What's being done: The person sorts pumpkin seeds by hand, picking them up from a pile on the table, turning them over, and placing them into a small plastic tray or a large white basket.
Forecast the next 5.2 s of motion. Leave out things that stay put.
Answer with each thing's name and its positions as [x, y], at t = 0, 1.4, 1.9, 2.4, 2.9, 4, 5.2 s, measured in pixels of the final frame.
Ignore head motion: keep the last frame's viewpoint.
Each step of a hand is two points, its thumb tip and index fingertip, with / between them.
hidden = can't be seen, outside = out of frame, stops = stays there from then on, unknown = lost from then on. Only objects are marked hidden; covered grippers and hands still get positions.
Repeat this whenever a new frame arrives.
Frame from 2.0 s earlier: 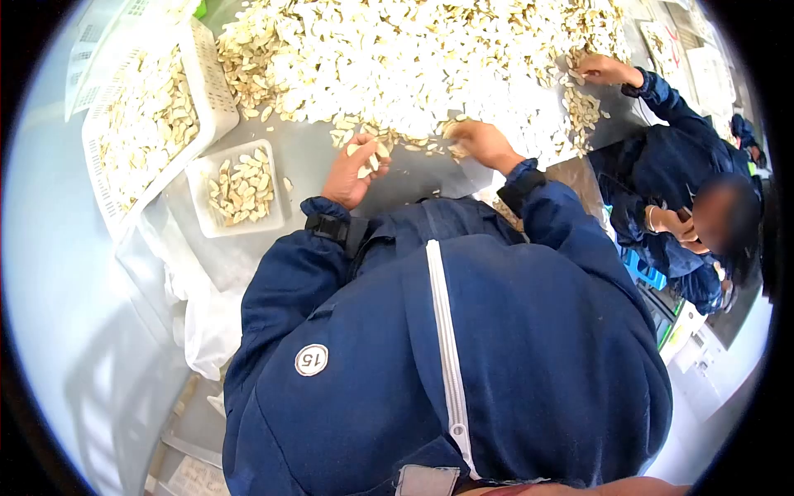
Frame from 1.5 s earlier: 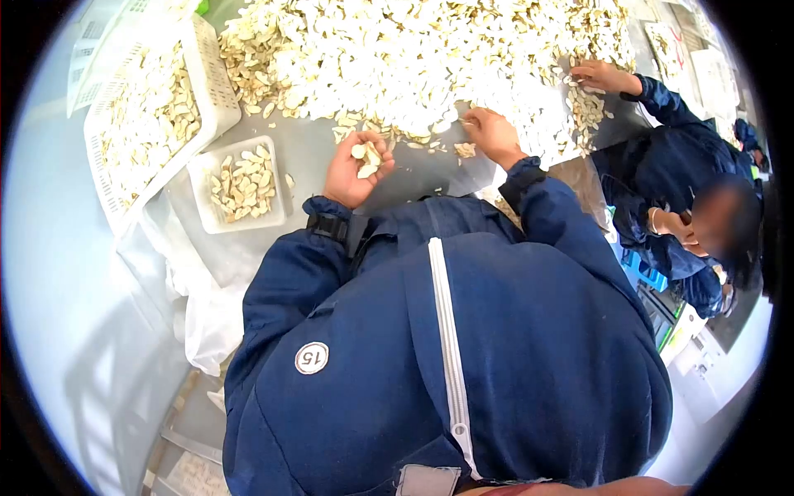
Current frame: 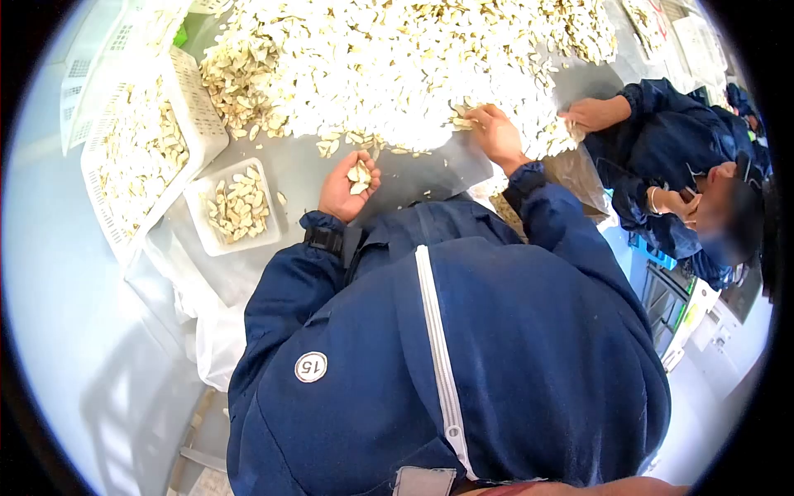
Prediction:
handful of pale pumpkin seeds: [359, 176] [323, 240] [332, 196] [349, 198] [347, 186] [302, 237] [325, 198]
left hand: [353, 154]/[363, 159] [312, 223]/[321, 224] [318, 177]/[329, 175] [337, 178]/[346, 176] [337, 164]/[347, 163] [288, 220]/[296, 218] [315, 176]/[325, 175]
right hand: [475, 123]/[468, 117] [439, 146]/[439, 139] [462, 107]/[457, 98] [474, 91]/[460, 83] [486, 108]/[480, 95] [446, 116]/[458, 115] [478, 103]/[474, 93]

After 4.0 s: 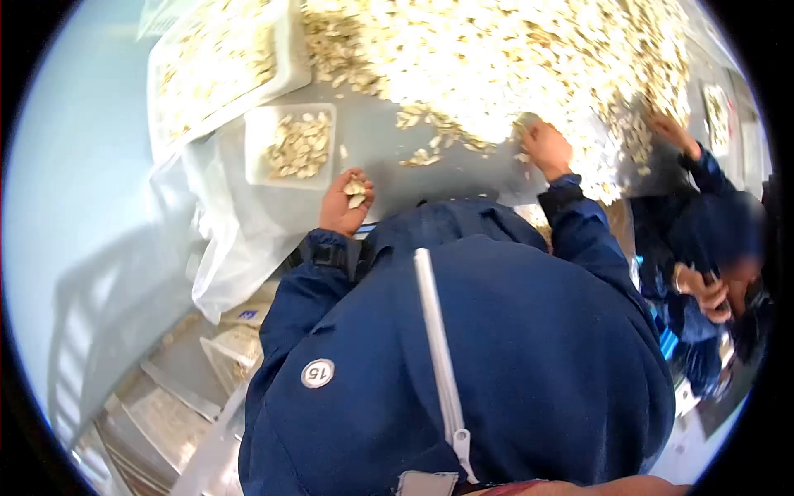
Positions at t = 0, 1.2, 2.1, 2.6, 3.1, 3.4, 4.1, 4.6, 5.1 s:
handful of pale pumpkin seeds: [355, 192] [395, 162] [368, 193] [388, 170] [387, 172] [393, 167] [463, 158] [455, 160] [452, 165]
left hand: [348, 171]/[356, 172] [394, 137]/[402, 140] [363, 172]/[371, 172] [388, 148]/[395, 150] [386, 151]/[393, 153] [390, 142]/[400, 144] [465, 131]/[476, 142] [460, 135]/[467, 146] [457, 139]/[464, 149]
right hand: [524, 131]/[533, 135] [556, 130]/[554, 120] [464, 144]/[457, 135] [561, 148]/[566, 137] [548, 134]/[548, 124] [547, 145]/[548, 134] [510, 155]/[507, 141] [577, 155]/[579, 148] [571, 150]/[577, 144]

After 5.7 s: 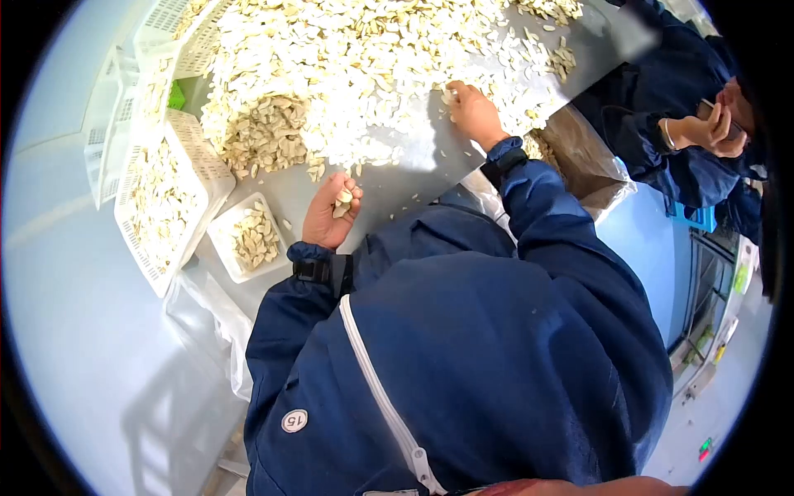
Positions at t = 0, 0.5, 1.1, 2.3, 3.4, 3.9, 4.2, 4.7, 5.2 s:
handful of pale pumpkin seeds: [342, 201] [339, 199] [337, 198] [316, 230] [318, 231] [324, 223] [322, 225] [321, 222] [315, 220]
white pumpkin seed: [449, 94] [394, 120] hidden hidden hidden hidden hidden hidden hidden
left hand: [336, 177]/[343, 180] [335, 172]/[338, 175] [333, 175]/[338, 175] [304, 212]/[314, 211] [305, 213]/[315, 212] [311, 206]/[325, 205] [306, 206]/[319, 207] [306, 204]/[316, 204] [298, 206]/[310, 199]
right hand: [455, 103]/[451, 94] [407, 117]/[396, 115] [489, 145]/[480, 133] [349, 126]/[327, 122] [382, 143]/[378, 140] [347, 194]/[340, 183] [415, 166]/[415, 163] [420, 126]/[420, 115] [410, 120]/[407, 107]

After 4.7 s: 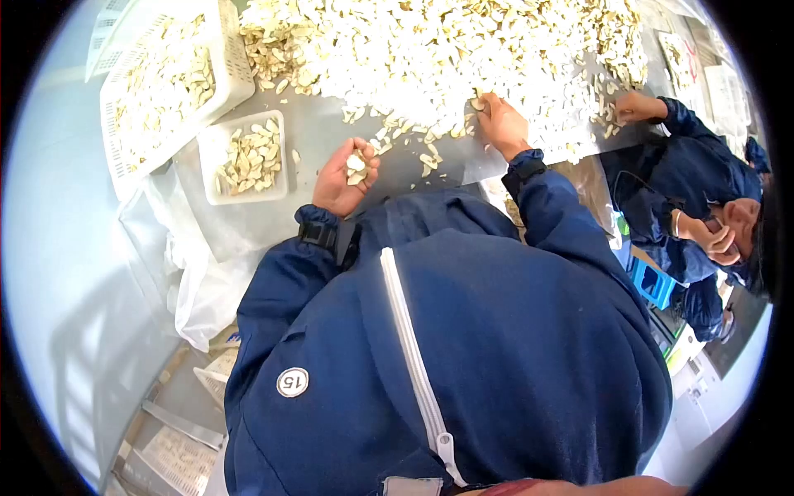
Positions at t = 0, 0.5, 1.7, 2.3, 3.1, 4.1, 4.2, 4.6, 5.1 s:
left hand: [346, 143]/[360, 146] [336, 140]/[354, 139] [362, 152]/[371, 151] [314, 146]/[323, 143] [143, 97]/[146, 96] [98, 132]/[103, 125] [99, 132]/[105, 123] [146, 120]/[154, 113] [345, 119]/[354, 113]
right hand: [480, 115]/[483, 104] [474, 105]/[475, 91] [464, 142]/[461, 137] [440, 115]/[432, 108] [453, 138]/[448, 131] [446, 136]/[442, 129] [444, 136]/[440, 130] [464, 147]/[459, 142] [494, 86]/[487, 76]

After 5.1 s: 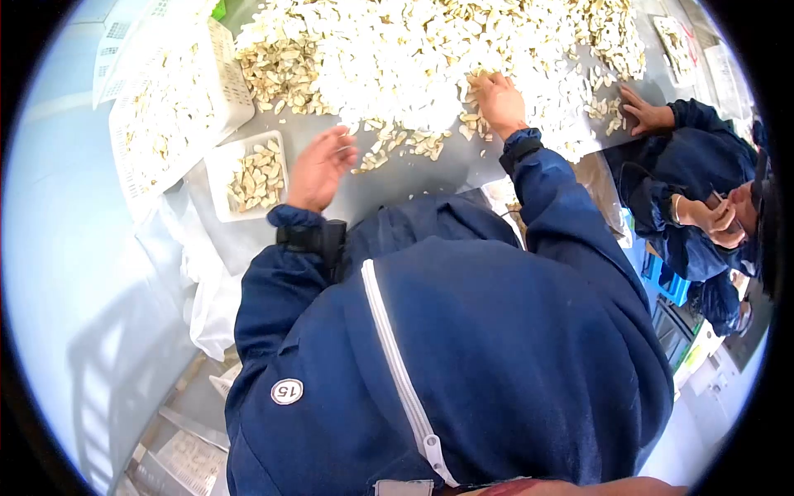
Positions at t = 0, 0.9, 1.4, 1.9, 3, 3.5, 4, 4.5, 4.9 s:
left hand: [333, 137]/[343, 131] [385, 137]/[396, 134] [379, 144]/[389, 141] [388, 140]/[403, 146] [371, 155]/[378, 152] [366, 154]/[373, 152] [367, 152]/[375, 150] [365, 152]/[373, 150] [355, 152]/[363, 149]
right hand: [483, 91]/[476, 81] [468, 102]/[466, 94] [484, 105]/[487, 96] [427, 151]/[425, 141] [514, 165]/[502, 149] [449, 164]/[436, 155] [469, 156]/[461, 136] [546, 181]/[548, 172] [554, 149]/[556, 139]

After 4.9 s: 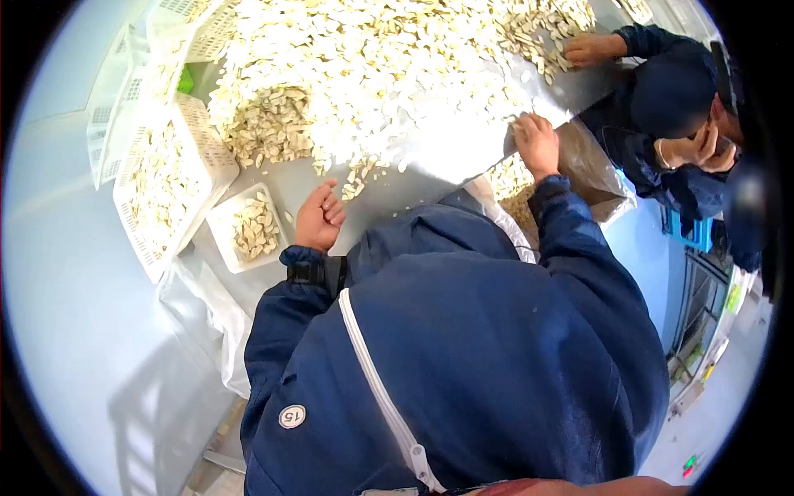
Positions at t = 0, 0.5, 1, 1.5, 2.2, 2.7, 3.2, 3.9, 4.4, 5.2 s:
large pale pumpkin seed: hidden hidden hidden hidden [375, 154] [372, 173] [365, 180] [369, 169] [343, 176] [328, 214]
left hand: [326, 187]/[333, 182] [321, 196]/[329, 191] [324, 196]/[333, 192] [321, 190]/[329, 185] [359, 148]/[368, 153] [364, 162]/[367, 169] [353, 171]/[360, 173] [362, 168]/[368, 165] [340, 178]/[343, 171] [319, 199]/[328, 193]
right hand: [520, 131]/[520, 120] [429, 84]/[419, 67] [452, 116]/[442, 116] [434, 113]/[435, 108] [383, 160]/[381, 161] [384, 176]/[385, 176] [374, 184]/[376, 187] [375, 169]/[367, 174] [424, 173]/[422, 171] [395, 129]/[393, 125]

